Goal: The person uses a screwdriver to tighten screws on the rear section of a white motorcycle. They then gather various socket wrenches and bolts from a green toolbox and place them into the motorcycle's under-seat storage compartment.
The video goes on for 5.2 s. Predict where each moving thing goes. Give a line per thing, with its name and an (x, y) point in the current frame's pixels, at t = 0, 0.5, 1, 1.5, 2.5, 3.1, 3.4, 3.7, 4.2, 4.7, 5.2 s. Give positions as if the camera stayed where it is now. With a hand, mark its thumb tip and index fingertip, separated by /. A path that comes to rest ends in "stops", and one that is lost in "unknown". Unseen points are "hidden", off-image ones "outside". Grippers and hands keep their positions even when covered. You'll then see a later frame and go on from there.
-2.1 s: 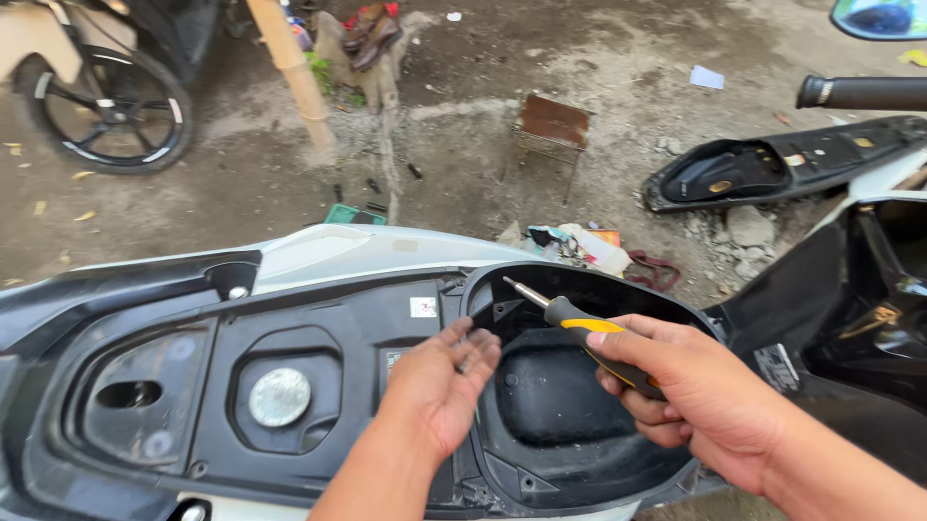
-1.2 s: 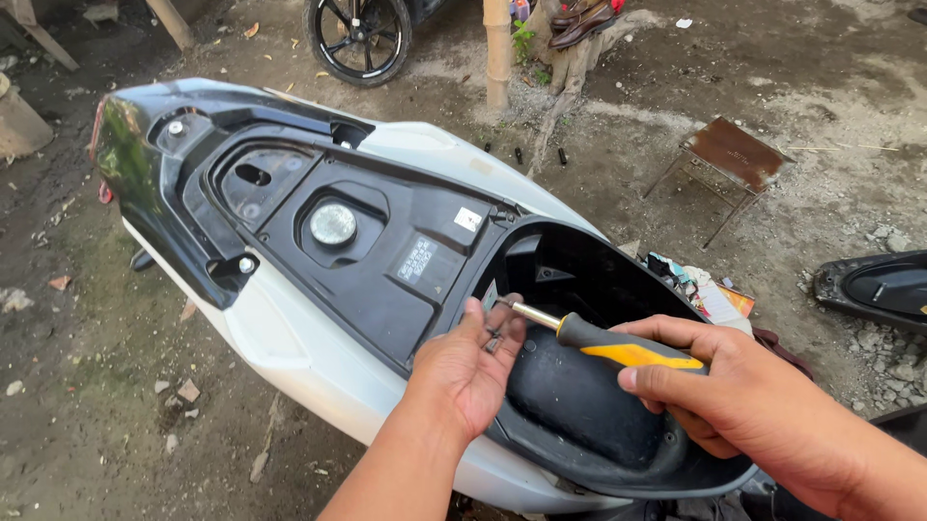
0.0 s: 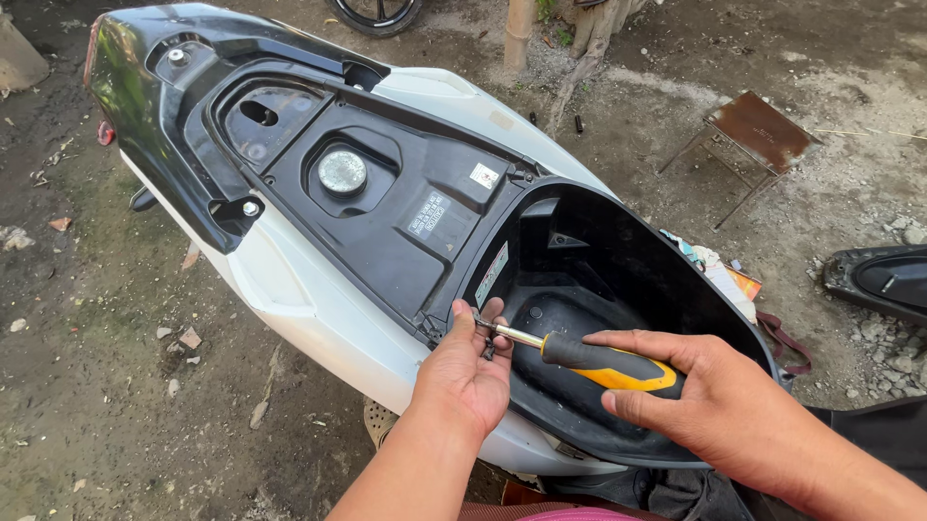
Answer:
yellow and black screwdriver: (585, 357) (588, 352) (578, 360) (578, 341) (567, 335) (551, 305) (526, 298) (539, 303) (530, 294) (518, 278) (515, 278)
small dark screw: (481, 323) (483, 324) (481, 334) (469, 347) (458, 335) (453, 331) (442, 332) (450, 330) (451, 331) (458, 314) (454, 315)
left hand: (459, 305)/(473, 310) (466, 309)/(478, 319) (461, 319)/(475, 328) (448, 336)/(457, 335) (438, 331)/(455, 319) (438, 334)/(451, 327) (431, 337)/(444, 331) (439, 328)/(446, 338) (442, 328)/(450, 337) (413, 343)/(414, 351) (450, 347)/(422, 335)
right hand: (603, 406)/(584, 352) (614, 402)/(582, 343) (613, 412)/(586, 353) (620, 378)/(571, 328) (594, 369)/(561, 323) (574, 331)/(533, 290) (568, 322)/(522, 286) (575, 327)/(532, 288) (568, 312)/(524, 286) (550, 296)/(514, 264) (522, 257)/(534, 267)

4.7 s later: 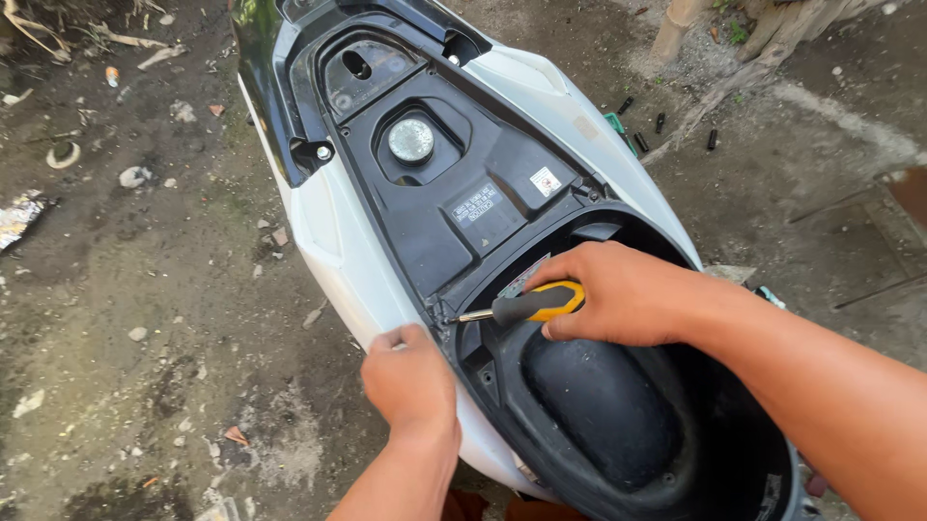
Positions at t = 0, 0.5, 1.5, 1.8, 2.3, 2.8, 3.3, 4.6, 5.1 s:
yellow and black screwdriver: (521, 307) (524, 304) (526, 294) (520, 288) (517, 293) (511, 287) (517, 275) (513, 283) (515, 283)
left hand: (413, 327)/(415, 334) (444, 344)/(424, 323) (445, 339)/(422, 314) (447, 339)/(430, 315) (442, 337)/(430, 316) (444, 337)/(429, 315) (446, 339)/(432, 317) (442, 336)/(430, 325) (446, 334)/(432, 326)
right hand: (545, 337)/(525, 291) (536, 286)/(551, 298) (553, 269)/(581, 281) (542, 270)/(570, 276) (527, 279)/(559, 281) (497, 282)/(513, 217) (528, 250)/(554, 231) (511, 284)/(532, 219) (514, 302)/(509, 260)

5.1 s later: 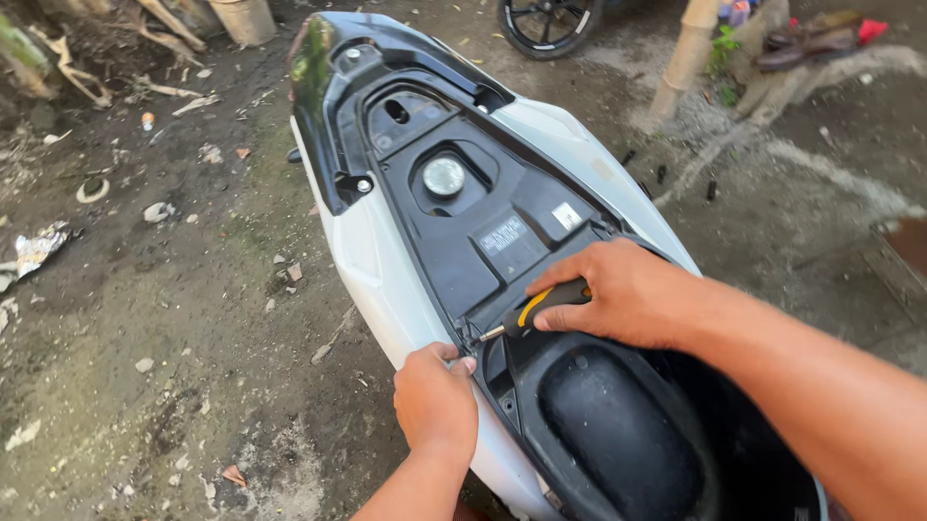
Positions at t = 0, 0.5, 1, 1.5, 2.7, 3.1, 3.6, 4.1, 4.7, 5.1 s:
yellow and black screwdriver: (536, 311) (547, 319) (538, 321) (554, 341) (483, 283) (476, 293) (532, 281) (546, 247) (551, 230) (534, 209)
small dark screw: hidden hidden hidden hidden (426, 253) (459, 224) hidden hidden (519, 174) (508, 168)
left hand: (465, 362)/(452, 355) (471, 369)/(457, 366) (469, 373)/(458, 374) (469, 364)/(455, 366) (423, 237)/(451, 222) (440, 211)/(459, 223) (463, 206)/(470, 227) (489, 199)/(501, 207) (509, 165)/(528, 172) (502, 154)/(519, 159)
right hand: (536, 328)/(530, 291) (549, 344)/(526, 294) (543, 336)/(533, 304) (560, 320)/(559, 335) (518, 293)/(506, 322) (494, 313)/(505, 312) (561, 301)/(559, 300) (572, 268)/(571, 274) (558, 240)/(581, 247) (513, 240)/(549, 218)

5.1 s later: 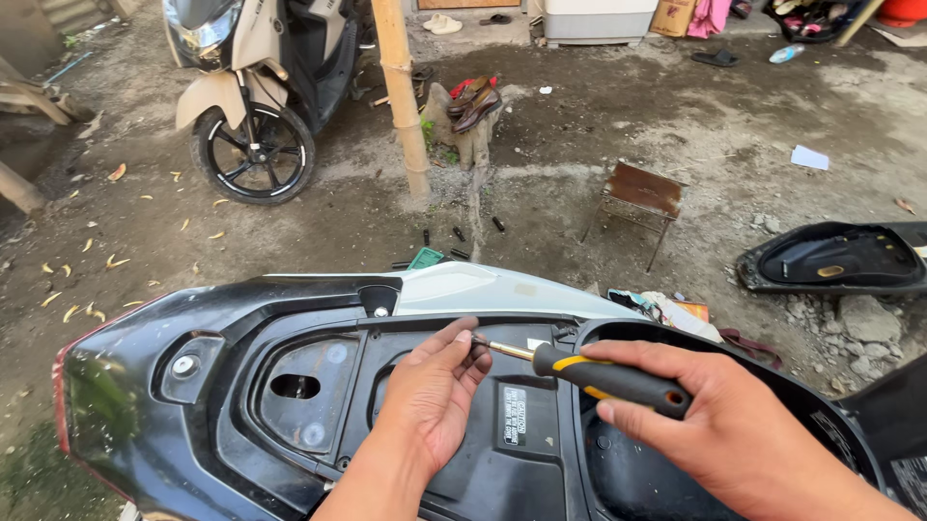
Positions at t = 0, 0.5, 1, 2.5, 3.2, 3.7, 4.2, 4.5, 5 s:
yellow and black screwdriver: (582, 370) (474, 364) (444, 352) (391, 283) (373, 277) (377, 274) (381, 275) stops
small dark screw: (475, 340) (396, 343) (381, 338) (356, 325) (349, 347) hidden hidden hidden hidden
left hand: (463, 333)/(473, 324) (384, 343)/(391, 345) (372, 342)/(382, 341) (367, 358)/(346, 341) (368, 355)/(353, 341) (387, 318)/(380, 306) (384, 325)/(373, 302) (397, 314)/(394, 304) (389, 324)/(378, 312)
right hand: (606, 416)/(594, 366) (501, 406)/(483, 359) (467, 389)/(449, 335) (393, 283)/(404, 230) (341, 250)/(426, 256) (376, 261)/(405, 249) (369, 261)/(423, 249) (349, 269)/(401, 210) (366, 262)/(445, 276)

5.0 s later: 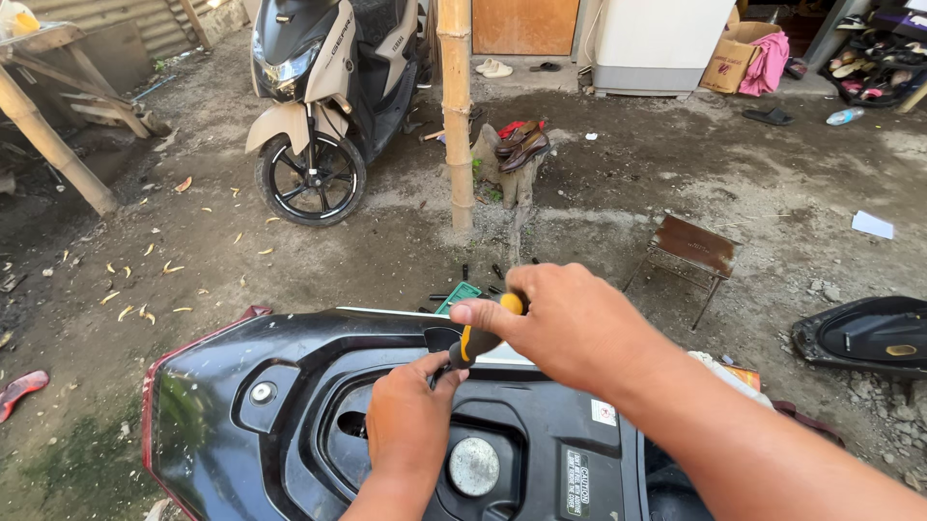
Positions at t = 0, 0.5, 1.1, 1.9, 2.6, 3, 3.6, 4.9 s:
yellow and black screwdriver: (478, 336) (467, 338) (481, 337) (472, 334) (480, 335) (470, 338) (470, 331) (455, 332)
left hand: (462, 372)/(449, 357) (455, 371)/(459, 359) (481, 362)/(466, 341) (426, 341)/(468, 353) (434, 353)/(472, 362) (426, 345)/(470, 348) (425, 350)/(466, 366) (429, 351)/(457, 358)
right hand: (463, 316)/(537, 336) (445, 318)/(511, 274) (465, 306)/(523, 269) (463, 339)/(459, 300) (470, 330)/(510, 276) (462, 323)/(522, 324) (460, 321)/(469, 287) (436, 332)/(453, 288)

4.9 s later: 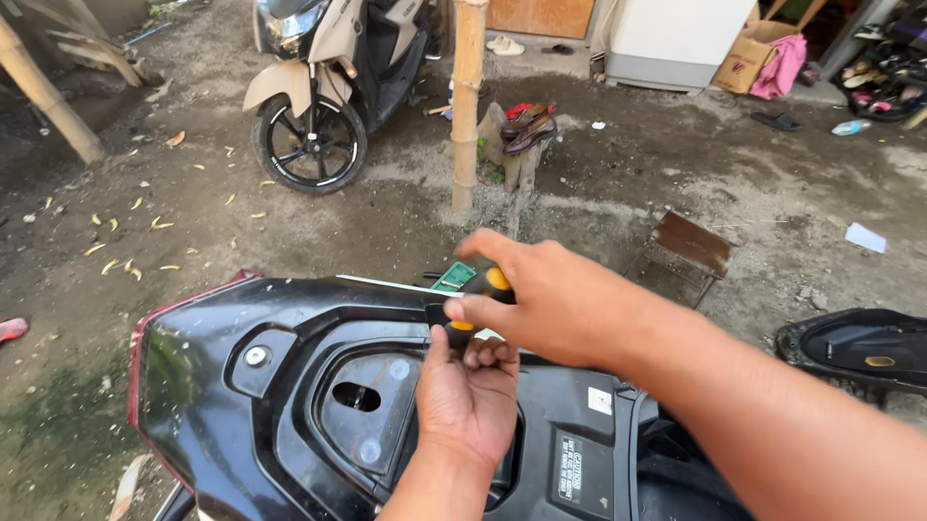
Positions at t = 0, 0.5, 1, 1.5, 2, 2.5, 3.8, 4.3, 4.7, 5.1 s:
yellow and black screwdriver: (469, 310) (465, 313) (462, 297) (461, 290) (559, 307) (547, 491) (535, 487) (544, 480) (543, 476) (536, 475)
left hand: (434, 329)/(464, 338) (420, 338)/(458, 343) (420, 330)/(467, 347) (433, 318)/(464, 321) (422, 400)/(441, 388) (386, 450)/(382, 441) (389, 495)/(388, 474) (388, 502)/(381, 480) (386, 489)/(386, 480) (383, 495)/(383, 486)
right hand: (450, 308)/(469, 265) (486, 339)/(457, 282) (446, 320)/(455, 292) (434, 292)/(455, 297) (562, 279)/(574, 297) (540, 471)/(554, 479) (529, 479)/(535, 467) (537, 468)/(544, 459) (535, 465)/(544, 458) (526, 466)/(534, 459)

